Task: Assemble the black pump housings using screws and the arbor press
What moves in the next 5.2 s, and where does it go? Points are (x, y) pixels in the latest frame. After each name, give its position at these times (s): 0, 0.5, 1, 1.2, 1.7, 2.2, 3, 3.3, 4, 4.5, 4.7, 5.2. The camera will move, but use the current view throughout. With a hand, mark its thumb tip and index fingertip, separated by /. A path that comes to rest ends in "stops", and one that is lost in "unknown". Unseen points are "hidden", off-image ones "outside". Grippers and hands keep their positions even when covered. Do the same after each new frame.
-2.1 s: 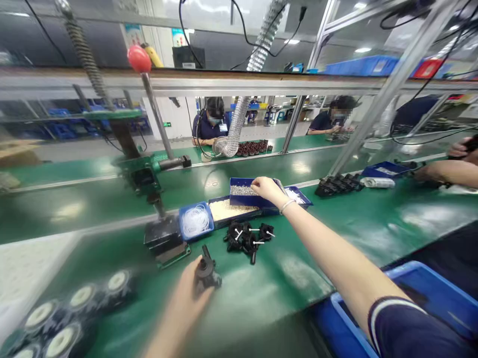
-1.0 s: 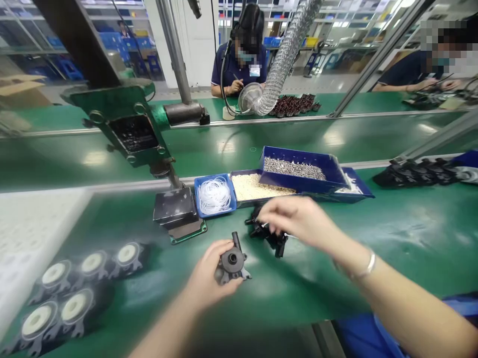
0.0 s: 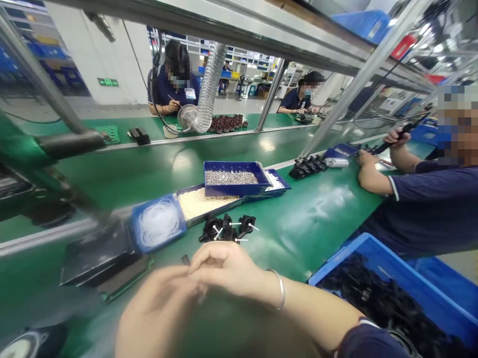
black pump housing assembly: (191, 273) (191, 273) (191, 273) (178, 294) (182, 291) (185, 289) stops
left hand: (198, 282)/(186, 270) (199, 272)/(199, 271) (161, 275)/(158, 276) (168, 290)/(169, 294) (170, 307)/(178, 294) (189, 317)/(169, 270) (195, 309)/(167, 265) (196, 310)/(166, 266) (190, 302)/(189, 273) (189, 303)/(183, 270) (189, 307)/(183, 270) (189, 313)/(182, 271)
right hand: (194, 282)/(194, 275) (197, 271)/(197, 273) (199, 263)/(206, 266) (198, 272)/(202, 278) (203, 272)/(201, 274) (190, 236)/(189, 242) (174, 267)/(172, 269) (177, 269)/(173, 270) (227, 178)/(231, 181) (221, 174)/(225, 177) (224, 167)/(227, 170) (199, 311)/(183, 315)

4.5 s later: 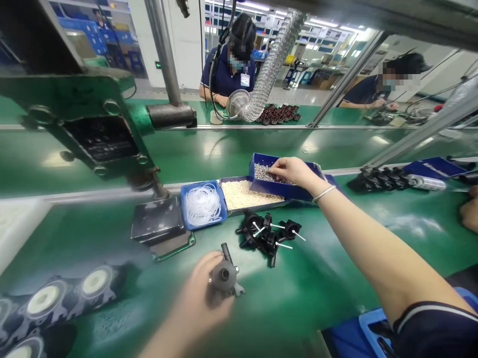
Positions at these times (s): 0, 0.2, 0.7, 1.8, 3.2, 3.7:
right hand: (268, 169)/(272, 173) (278, 162)/(279, 165) (240, 304)/(225, 302) (240, 305)/(224, 300) (245, 309)/(229, 292) (242, 304)/(226, 295)

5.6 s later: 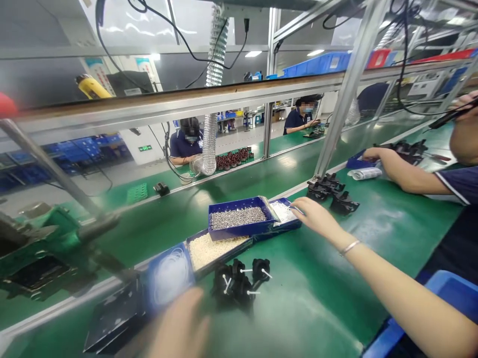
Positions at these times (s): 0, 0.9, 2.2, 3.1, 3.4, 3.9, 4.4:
black pump cover with white shaft: (223, 278) (223, 278) outside outside outside (175, 352) (176, 355)
left hand: (205, 314)/(210, 289) (219, 298)/(218, 295) outside/(209, 342) outside outside (123, 247)/(123, 245) (125, 253)/(124, 249)
right hand: (295, 210)/(293, 205) (272, 241)/(270, 239) outside/(212, 357) outside (174, 341)/(177, 340) (179, 343)/(185, 342) (179, 346)/(184, 343)

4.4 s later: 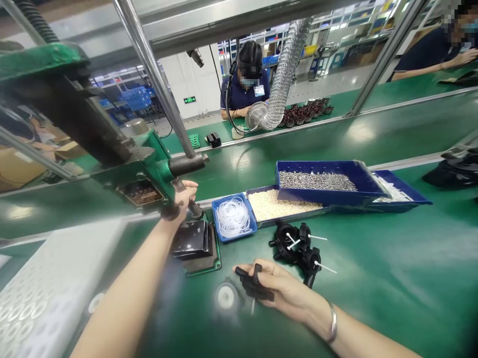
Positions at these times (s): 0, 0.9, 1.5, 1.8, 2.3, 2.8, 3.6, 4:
black pump cover with white shaft: (255, 284) (254, 293) (256, 295) (254, 296) (255, 291) (256, 277) (225, 288) (231, 302)
pump base with white rotor: (226, 297) (226, 297) (226, 297) (226, 297) (226, 297) (226, 297) (238, 311) (237, 320)
black metal press block: (190, 240) (190, 240) (191, 241) (200, 233) (200, 233) (198, 237) (196, 252) (196, 252)
left hand: (197, 189)/(195, 186) (190, 180)/(191, 184) (198, 226)/(194, 210) (205, 252)/(207, 217) (204, 251)/(207, 217) (214, 272)/(200, 222) (252, 337)/(226, 277) (253, 338)/(226, 276)
right hand: (257, 278)/(255, 276) (255, 285)/(254, 283) (257, 285)/(256, 285) (256, 286)/(256, 287) (257, 282)/(256, 283) (256, 266)/(255, 263) (225, 285)/(233, 280) (228, 315)/(225, 304)

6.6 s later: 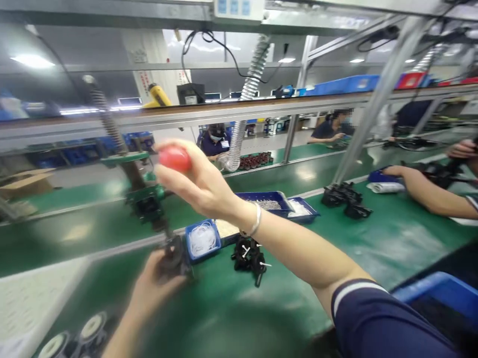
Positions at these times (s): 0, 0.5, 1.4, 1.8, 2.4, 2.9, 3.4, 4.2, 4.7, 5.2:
black pump cover with white shaft: (173, 253) (230, 287) (239, 286) (236, 282) (235, 283) (235, 283) (235, 283) (235, 283) (236, 286) (236, 287)
pump base with white rotor: (173, 266) (229, 297) (239, 297) (237, 294) (238, 296) (238, 296) (238, 296) (238, 296) (238, 299) (238, 301)
arbor press lever with red knob: (169, 175) (164, 151) stops
left hand: (187, 270)/(176, 253) (229, 301)/(231, 280) (240, 300)/(237, 277) (237, 295)/(232, 269) (227, 274)/(227, 276) (224, 286)/(227, 290) (221, 289)/(226, 288) (240, 304)/(234, 271) stops
right hand: (157, 178)/(157, 162) (254, 200)/(256, 200) (266, 200)/(266, 202) (251, 217)/(253, 217) (239, 237)/(235, 239) (257, 208)/(258, 208) (259, 207)/(260, 208) (247, 276)/(247, 280) (256, 294)/(243, 285) (258, 206)/(259, 207)

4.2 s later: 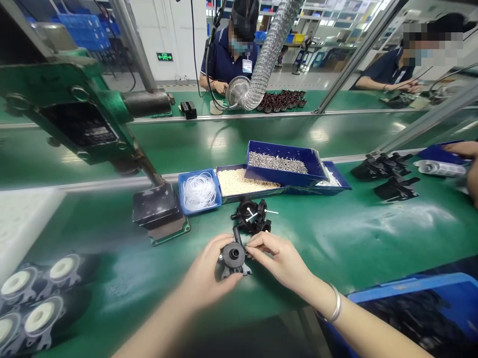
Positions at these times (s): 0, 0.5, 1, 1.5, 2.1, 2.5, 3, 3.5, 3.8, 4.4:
pump base with white rotor: (235, 267) (234, 269) (233, 270) (232, 269) (235, 271) (235, 271) (235, 271) (235, 271) (235, 271) (224, 272)
left hand: (235, 273)/(235, 241) (236, 273)/(234, 243) (233, 270)/(233, 243) (234, 268)/(238, 245) (225, 240)/(221, 225) (227, 240)/(230, 240) (223, 235)/(222, 236) (229, 242)/(234, 245) (226, 263)/(234, 238) (235, 282)/(234, 245)
right hand: (250, 249)/(249, 253) (256, 268)/(243, 257) (278, 164)/(279, 165) (276, 161)/(277, 163) (245, 211)/(247, 214) (236, 243)/(236, 246) (260, 223)/(255, 225) (261, 234)/(256, 237) (257, 253)/(246, 250) (245, 285)/(224, 276)

